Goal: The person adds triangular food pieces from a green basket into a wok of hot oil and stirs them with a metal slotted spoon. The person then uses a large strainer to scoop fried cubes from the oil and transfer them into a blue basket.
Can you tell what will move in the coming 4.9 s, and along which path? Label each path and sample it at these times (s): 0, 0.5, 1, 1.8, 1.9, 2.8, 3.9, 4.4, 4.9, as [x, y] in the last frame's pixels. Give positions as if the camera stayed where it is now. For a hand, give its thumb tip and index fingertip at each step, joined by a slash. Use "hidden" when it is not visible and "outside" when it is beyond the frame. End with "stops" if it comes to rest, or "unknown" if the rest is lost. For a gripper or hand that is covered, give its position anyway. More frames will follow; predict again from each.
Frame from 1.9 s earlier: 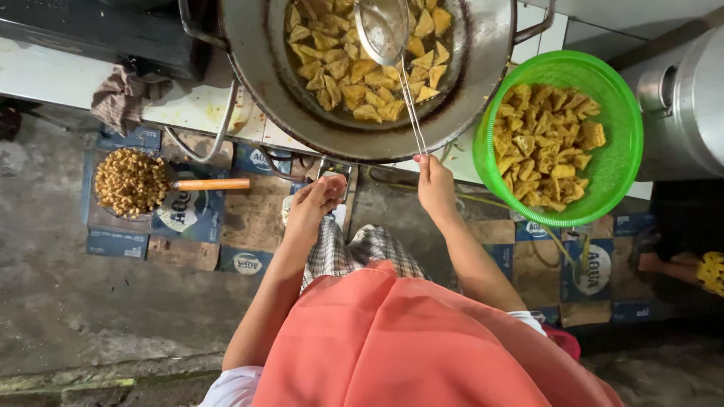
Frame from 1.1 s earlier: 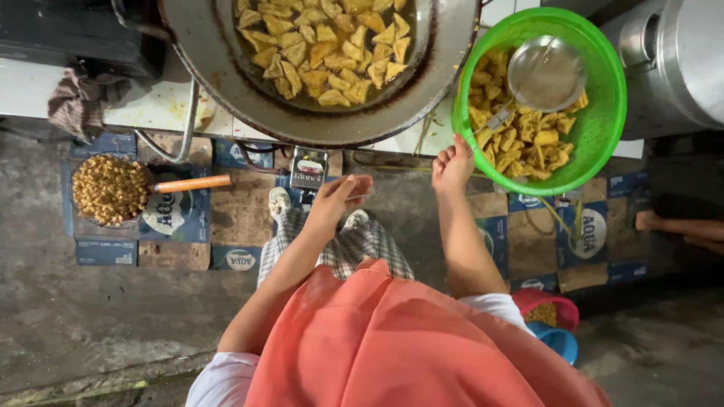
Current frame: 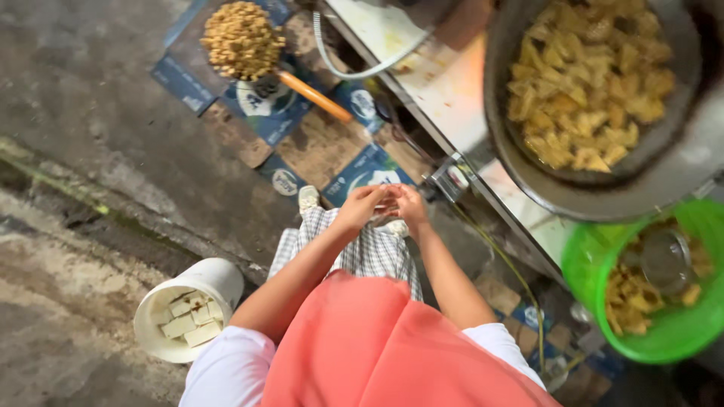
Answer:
large wire strainer with wooden handle: [262, 59] [262, 59] [263, 60] [261, 59] [262, 59] [207, 94] [295, 257] [636, 350] outside
batch of fried cubes: [242, 41] [242, 41] [243, 40] [244, 39] [245, 37] [172, 64] [260, 203] [644, 286] outside
left hand: [384, 187]/[395, 194] [300, 155]/[311, 154] [281, 145]/[290, 141] [274, 153]/[282, 149] [275, 153]/[282, 148] [252, 216]/[260, 206] [261, 289]/[275, 278] [416, 243]/[428, 241] [535, 291]/[533, 298]
right hand: [395, 194]/[385, 189] [333, 135]/[341, 123] [319, 109]/[326, 93] [322, 108]/[326, 100] [322, 107]/[326, 99] [308, 124]/[311, 119] [406, 281]/[408, 264] [568, 352]/[576, 331] outside

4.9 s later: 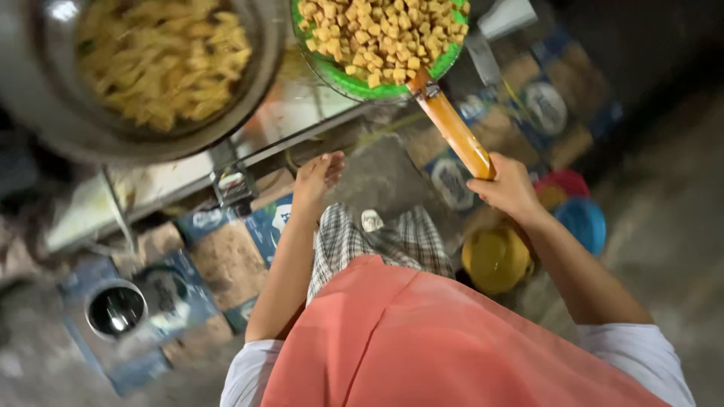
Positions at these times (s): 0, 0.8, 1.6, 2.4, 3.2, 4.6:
large wire strainer with wooden handle: [407, 66] [576, 252] [543, 291] [562, 290] [566, 51] outside
blue plastic basket: [579, 225] [579, 225] [579, 225] [545, 208] [465, 42] outside
batch of fried cubes: [382, 32] [606, 221] [569, 282] [582, 272] outside outside
left hand: [326, 156]/[339, 156] [459, 210]/[458, 219] [522, 223]/[514, 223] [509, 204]/[511, 193] [426, 82]/[418, 77] [360, 47]/[316, 41]
right hand: [470, 183]/[473, 170] [506, 334]/[511, 335] [484, 316]/[485, 321] [509, 341]/[519, 341] [621, 192]/[626, 178] [543, 26]/[555, 5]

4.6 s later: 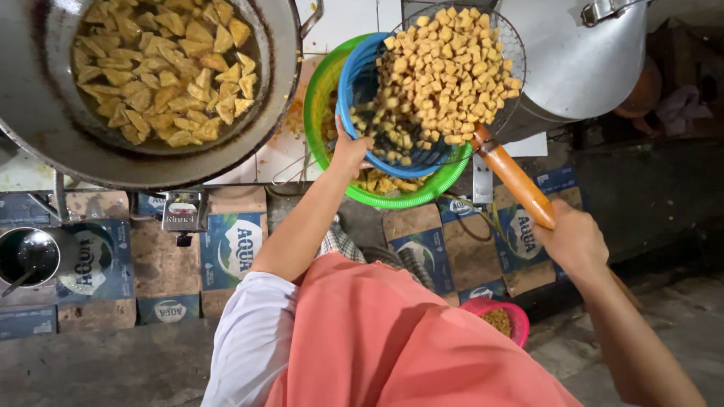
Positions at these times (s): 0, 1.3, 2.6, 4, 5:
large wire strainer with wooden handle: [472, 119] [466, 92] [455, 106] [454, 116] [481, 97]
batch of fried cubes: [443, 77] [401, 95] [390, 118] [388, 113] [391, 104]
left hand: [370, 145]/[334, 117] [373, 147]/[338, 123] [373, 157]/[344, 133] [370, 152]/[352, 135] [367, 153]/[356, 136]
right hand: [532, 228]/[551, 214] [537, 205]/[560, 199] [535, 236]/[536, 199] [519, 230]/[526, 201] [492, 249]/[465, 225]

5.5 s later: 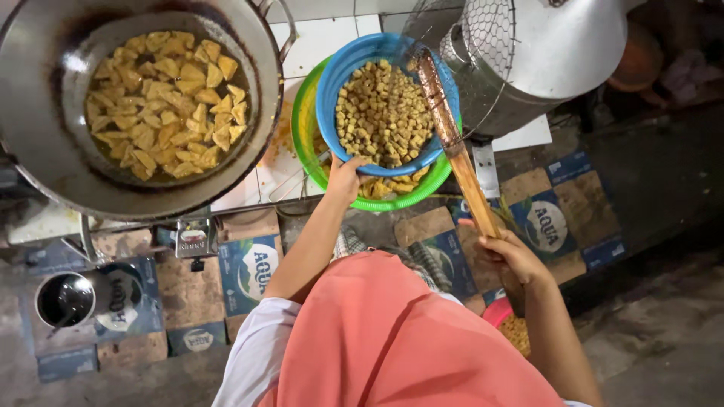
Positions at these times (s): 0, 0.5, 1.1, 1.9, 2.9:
large wire strainer with wooden handle: [447, 119] [535, 157] [614, 406] outside [554, 399]
blue plastic basket: [387, 104] [432, 116] [538, 254] [525, 345] [516, 347]
batch of fried cubes: [384, 113] [428, 122] [535, 258] [521, 343] [514, 343]
left hand: [362, 160]/[348, 142] [382, 163]/[376, 136] [479, 254]/[490, 239] [496, 333]/[503, 323] [492, 334]/[490, 317]
right hand: [481, 241]/[461, 220] [487, 288]/[474, 262] outside outside outside

